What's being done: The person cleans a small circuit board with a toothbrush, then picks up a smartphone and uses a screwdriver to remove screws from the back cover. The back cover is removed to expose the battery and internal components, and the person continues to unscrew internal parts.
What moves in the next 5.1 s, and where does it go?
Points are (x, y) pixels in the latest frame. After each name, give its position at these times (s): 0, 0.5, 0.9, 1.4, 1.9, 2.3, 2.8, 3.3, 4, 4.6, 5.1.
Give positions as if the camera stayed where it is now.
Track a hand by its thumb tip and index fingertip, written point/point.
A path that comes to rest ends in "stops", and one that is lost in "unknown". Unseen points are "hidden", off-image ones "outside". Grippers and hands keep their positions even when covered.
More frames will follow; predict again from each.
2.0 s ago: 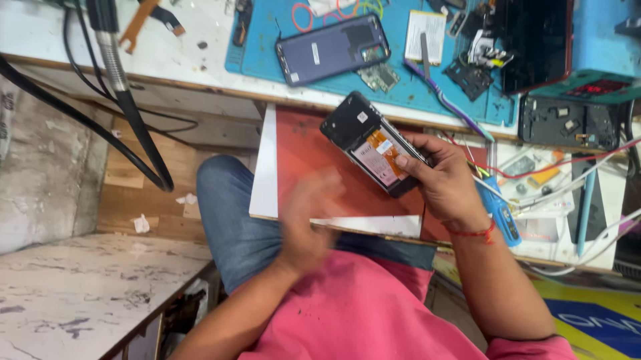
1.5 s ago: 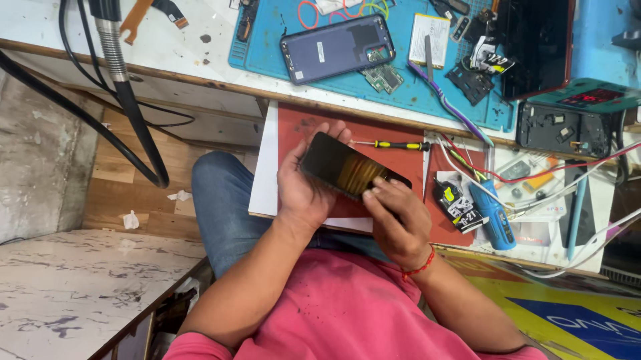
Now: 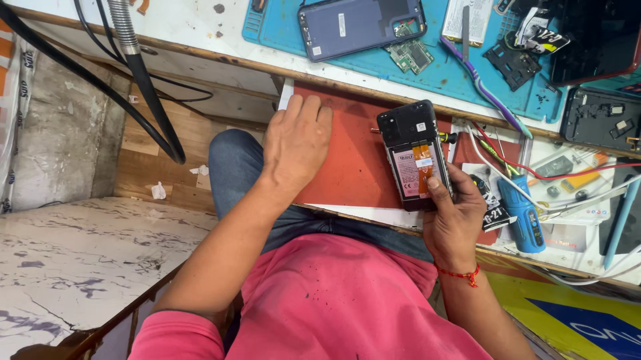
black smartphone with exposed battery: (417, 156) (421, 156) (420, 158) (412, 154) (421, 158) (422, 154) (418, 159) (404, 167) (374, 183) (364, 184) (355, 164)
yellow and black screwdriver: (417, 134) (417, 134) (417, 134) (417, 134) (417, 134) (417, 134) (417, 134) (417, 134) (417, 134) (420, 138) (422, 163)
left hand: (321, 124)/(324, 116) (332, 32)/(335, 26) (312, 77)/(307, 70) (296, 157)/(296, 155) (342, 47)/(348, 37) (358, 168)/(359, 162) (354, 137)/(355, 135) (342, 81)/(346, 54) (373, 181)/(376, 169) (365, 184)/(366, 169) (363, 176)/(337, 127)
right hand: (434, 183)/(441, 164) (438, 184)/(446, 166) (437, 183)/(444, 165) (432, 182)/(439, 164) (439, 186)/(446, 166) (442, 183)/(448, 164) (439, 186)/(443, 167) (426, 191)/(424, 171) (417, 182)/(420, 166) (437, 147)/(442, 135) (424, 171)/(428, 163)

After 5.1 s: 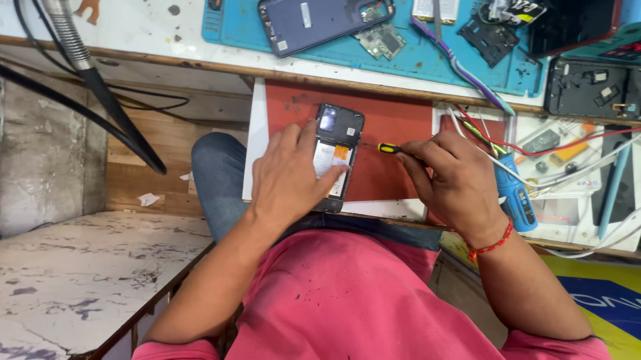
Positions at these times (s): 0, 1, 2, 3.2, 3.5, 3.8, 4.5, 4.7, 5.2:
black smartphone with exposed battery: (333, 157) (333, 153) (325, 146) (327, 147) (329, 147) (329, 146) (339, 152) (342, 150) (344, 133)
yellow and black screwdriver: (399, 150) (372, 142) (352, 123) (347, 122) (347, 126) (378, 135) (441, 155) (452, 159) (461, 161)
left hand: (342, 169)/(310, 121) (345, 177)/(308, 120) (344, 179)/(310, 131) (343, 170)/(315, 135) (344, 170)/(315, 136) (344, 172)/(313, 135) (349, 188)/(313, 146) (345, 187)/(311, 150) (333, 146)/(328, 137)
right hand: (401, 159)/(404, 150) (372, 150)/(388, 146) (364, 129)/(370, 119) (365, 123)/(367, 107) (368, 128)/(364, 114) (375, 131)/(367, 116) (443, 157)/(454, 151) (446, 163)/(460, 162) (455, 170)/(469, 170)

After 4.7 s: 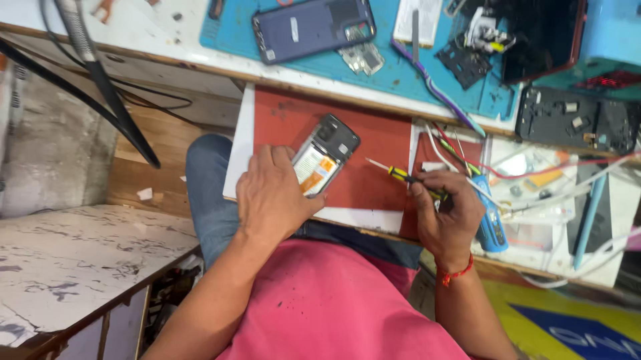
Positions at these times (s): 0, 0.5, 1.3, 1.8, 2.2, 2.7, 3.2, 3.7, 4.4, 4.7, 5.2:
black smartphone with exposed battery: (319, 161) (319, 146) (316, 144) (289, 134) (300, 152) (313, 161) (319, 167) (309, 166) (299, 160) (298, 150) (301, 148)
yellow and black screwdriver: (407, 178) (415, 180) (404, 177) (395, 185) (381, 185) (381, 185) (384, 183) (387, 181) (333, 169) (322, 166) (310, 163)
left hand: (320, 197)/(289, 159) (307, 156)/(304, 147) (293, 161)/(301, 151) (276, 154)/(271, 140) (277, 169)/(282, 157) (292, 175)/(297, 164) (301, 177)/(306, 167) (294, 169)/(294, 157) (306, 185)/(292, 140) (307, 172)/(294, 132) (308, 171)/(295, 133)
right hand: (416, 182)/(428, 182) (424, 190)/(437, 191) (413, 188)/(426, 193) (398, 190)/(406, 192) (359, 177)/(362, 168) (341, 161)/(343, 156) (349, 165)/(361, 135) (395, 193)/(405, 180) (368, 180)/(365, 172) (362, 174)/(356, 167) (353, 176)/(346, 166)

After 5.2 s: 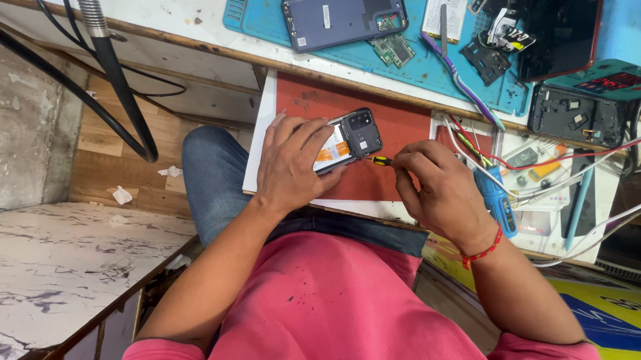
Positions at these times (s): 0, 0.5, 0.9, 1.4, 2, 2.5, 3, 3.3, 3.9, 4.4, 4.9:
black smartphone with exposed battery: (335, 145) (334, 145) (336, 147) (339, 146) (340, 145) (341, 147) (351, 158) (364, 148) (345, 116) (326, 145) (317, 152)
yellow and black screwdriver: (391, 162) (370, 156) (377, 155) (378, 154) (379, 152) (437, 157) (440, 183) (447, 188) (465, 181) hidden hidden
left hand: (340, 168)/(330, 129) (340, 170)/(330, 129) (341, 172)/(331, 131) (343, 173)/(333, 130) (345, 172)/(335, 132) (345, 172)/(329, 126) (342, 171)/(334, 146) (350, 169)/(359, 155) (320, 143)/(322, 128) (309, 165)/(310, 151) (302, 168)/(304, 156)
right hand: (398, 173)/(395, 164) (386, 167)/(376, 158) (383, 165)/(380, 148) (381, 155)/(378, 142) (386, 154)/(384, 145) (435, 161)/(447, 157) (441, 190)/(453, 192) (449, 195)/(464, 198) (466, 191)/(479, 195) (382, 154)/(384, 145) (367, 129)/(375, 129)

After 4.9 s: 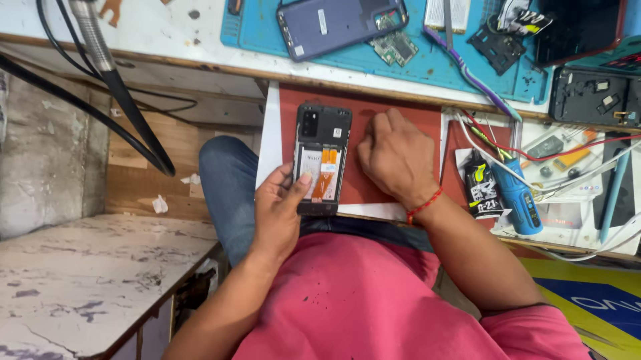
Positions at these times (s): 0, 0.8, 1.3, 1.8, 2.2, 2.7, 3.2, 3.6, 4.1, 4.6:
black smartphone with exposed battery: (320, 160) (346, 167) (352, 173) (375, 181) (372, 181) (351, 175) (337, 167) (331, 167) (337, 175) (336, 175)
left hand: (306, 177)/(309, 165) (330, 184)/(334, 169) (343, 184)/(344, 167) (365, 195)/(367, 180) (363, 195)/(368, 179) (342, 179)/(347, 170) (332, 159)/(335, 144) (330, 152)/(332, 141) (336, 161)/(338, 150) (336, 162)/(336, 153)
right hand: (369, 133)/(377, 132) (367, 165)/(387, 126) (382, 166)/(399, 140) (384, 182)/(403, 151) (380, 180)/(398, 152) (458, 164)/(460, 154) (486, 192)/(492, 187) (545, 189)/(557, 185) (483, 145)/(491, 140) (447, 35)/(454, 31)

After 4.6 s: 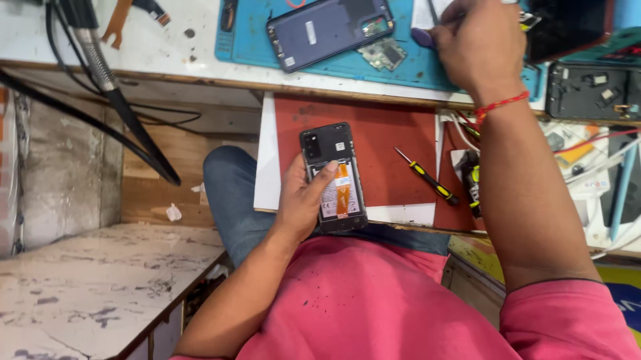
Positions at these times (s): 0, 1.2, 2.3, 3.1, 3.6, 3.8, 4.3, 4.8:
black smartphone with exposed battery: (334, 178) (342, 184) (348, 185) (345, 187) (352, 194) (355, 198) (356, 203) (356, 205)
flat metal pry tool: (434, 14) (402, 155) (391, 149) (406, 146) (411, 141) (414, 141) (415, 145) (414, 147)
left hand: (332, 164)/(333, 155) (345, 173)/(346, 164) (353, 175)/(350, 164) (354, 180)/(348, 167) (350, 187)/(351, 176) (352, 190)/(353, 181) (351, 196)/(356, 188) (350, 198)/(355, 190)
right hand: (440, 31)/(447, 26) (383, 160)/(388, 151) (388, 152)/(384, 149) (397, 149)/(397, 142) (399, 144)/(404, 140) (403, 143)/(408, 138) (405, 148)/(408, 142) (405, 149)/(408, 143)

